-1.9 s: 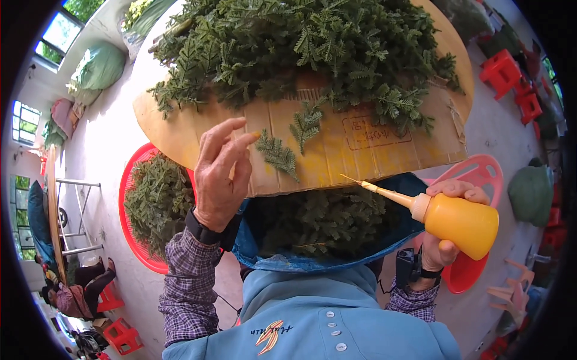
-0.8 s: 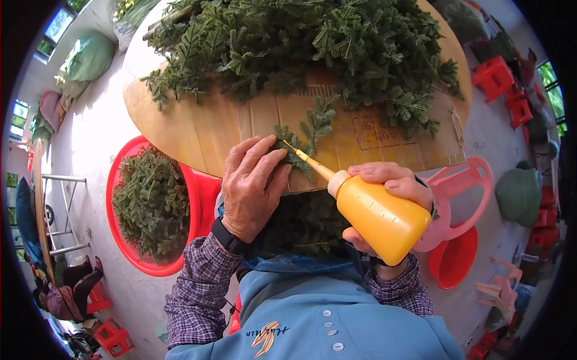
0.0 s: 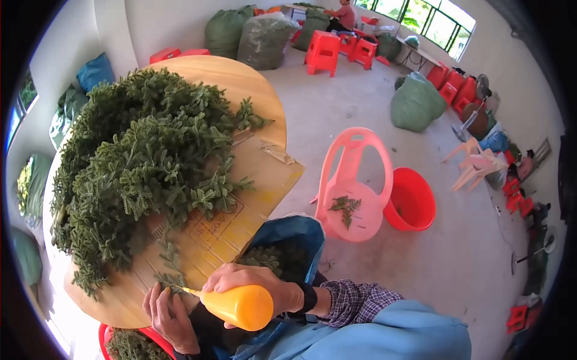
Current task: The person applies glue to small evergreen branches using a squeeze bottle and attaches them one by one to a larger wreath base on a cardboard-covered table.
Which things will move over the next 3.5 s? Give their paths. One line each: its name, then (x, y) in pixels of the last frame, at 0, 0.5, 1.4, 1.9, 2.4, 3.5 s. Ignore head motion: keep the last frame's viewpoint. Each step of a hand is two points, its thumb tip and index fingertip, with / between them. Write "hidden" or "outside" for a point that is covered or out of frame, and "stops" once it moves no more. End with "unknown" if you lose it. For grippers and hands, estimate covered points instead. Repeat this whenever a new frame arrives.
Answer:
yellow glue squeeze bottle: (238, 305) (244, 291) (273, 299) (301, 222) (300, 195) (271, 247)
small evergreen sprig: (169, 252) (169, 252) (169, 252) (178, 255) (186, 258) (174, 275)
left hand: (173, 299)/(167, 291) (178, 286)/(168, 279) (177, 287)/(169, 283) (185, 263)/(176, 248) (186, 260)/(183, 259) (180, 285)/(163, 269)
right hand: (226, 327)/(218, 287) (234, 315)/(227, 273) (269, 328)/(264, 275) (301, 240)/(293, 190) (297, 214)/(299, 184) (276, 272)/(258, 217)

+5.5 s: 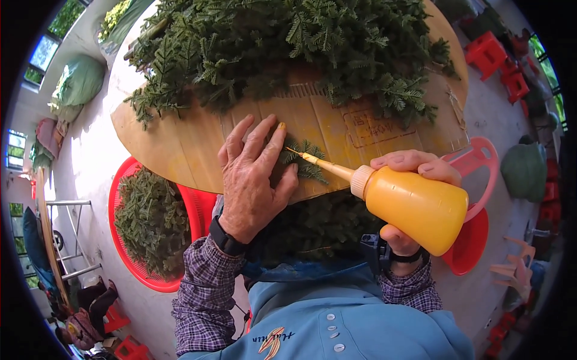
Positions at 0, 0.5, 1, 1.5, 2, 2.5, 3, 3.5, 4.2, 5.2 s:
yellow glue squeeze bottle: hidden (420, 220) (421, 234) (423, 258) (433, 268) (466, 231) (465, 217) (467, 223) (468, 224) (396, 213)
small evergreen sprig: (304, 158) (305, 159) (305, 159) (306, 157) (320, 177) (335, 199) hidden hidden hidden hidden
small evergreen sprig: hidden hidden hidden hidden hidden hidden hidden (196, 95) (294, 146) hidden

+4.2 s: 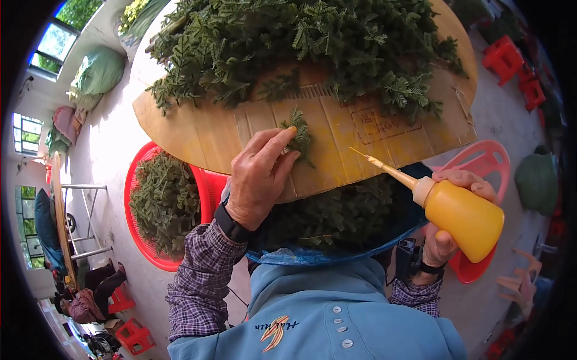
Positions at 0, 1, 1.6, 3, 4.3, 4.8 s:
yellow glue squeeze bottle: (462, 217) (382, 195) (386, 199) (398, 215) (463, 228) (458, 216)
small evergreen sprig: (298, 135) hidden (303, 136) (302, 134) (334, 190) hidden
right hand: (435, 248)/(478, 180) (330, 216)/(397, 162) (335, 218)/(399, 165) (352, 236)/(415, 186) (444, 251)/(476, 194) (436, 240)/(472, 183)

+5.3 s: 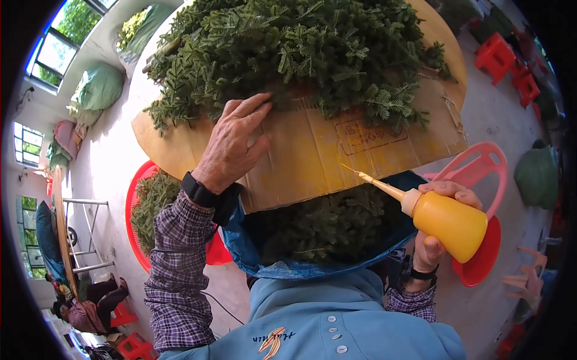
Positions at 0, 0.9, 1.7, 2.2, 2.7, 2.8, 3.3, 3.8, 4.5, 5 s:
yellow glue squeeze bottle: (448, 224) (399, 231) (351, 218) (361, 228) (376, 228) (380, 228) (432, 220) (409, 217) (410, 198) (417, 190)
small evergreen sprig: (279, 99) (288, 149) (293, 146) (293, 147) (292, 148) (294, 148) (291, 149) (294, 147) stops
left hand: (263, 140)/(269, 107) (265, 186)/(277, 157) (276, 182)/(282, 153) (276, 182)/(281, 153) (275, 180)/(280, 154) (276, 179)/(280, 154) (281, 175)/(278, 155) (287, 180)/(293, 162) (284, 181)/(297, 159) (280, 180)/(295, 160)
right hand: (425, 251)/(462, 189) (355, 265)/(417, 202) (313, 242)/(360, 190) (323, 251)/(372, 203) (335, 245)/(390, 205) (339, 245)/(393, 204) (388, 261)/(444, 198) (375, 246)/(423, 189) (378, 235)/(420, 167) (387, 228)/(422, 161)

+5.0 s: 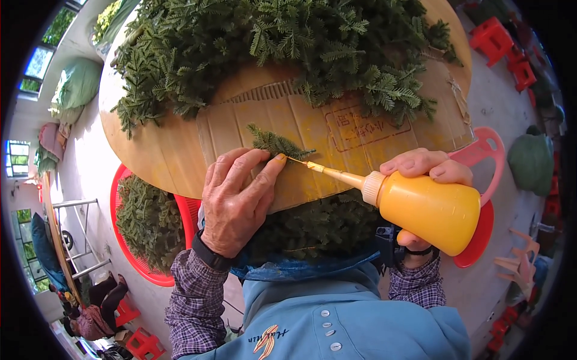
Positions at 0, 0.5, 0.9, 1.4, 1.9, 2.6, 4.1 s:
yellow glue squeeze bottle: (426, 210) (436, 202) (442, 202) (458, 208) (444, 216) (454, 233) (371, 274)
small evergreen sprig: (278, 144) (277, 144) (278, 145) (287, 171) hidden hidden hidden
small evergreen sprig: hidden hidden hidden hidden hidden (281, 168) (293, 160)
left hand: (262, 181)/(278, 158) (264, 178)/(276, 158) (272, 176)/(278, 157) (272, 194)/(277, 179) (200, 133)/(203, 108) (283, 218)/(290, 201) (285, 178)/(274, 149)
right hand: (388, 250)/(435, 173) (402, 250)/(443, 165) (411, 243)/(452, 167) (427, 251)/(472, 173) (424, 258)/(453, 175) (422, 271)/(469, 194) (323, 283)/(388, 252)

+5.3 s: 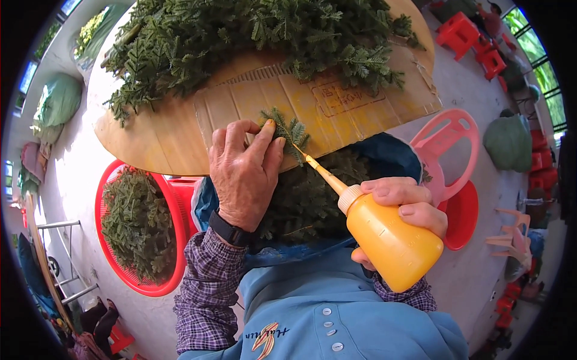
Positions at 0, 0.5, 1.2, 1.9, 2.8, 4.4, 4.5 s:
yellow glue squeeze bottle: (392, 238) (394, 251) (445, 217) (448, 208) (456, 214) (350, 201) (354, 201)
small evergreen sprig: hidden hidden hidden (190, 69) (258, 131) hidden hidden
left hand: (278, 144)/(271, 126) (273, 141)/(268, 123) (211, 104)/(207, 80) (189, 92)/(184, 74) (237, 135)/(232, 117) unknown
right hand: (341, 261)/(403, 214) (346, 265)/(405, 229) (418, 242)/(458, 186) (429, 237)/(454, 178) (431, 254)/(465, 182) (304, 222)/(358, 174) (308, 223)/(362, 175)

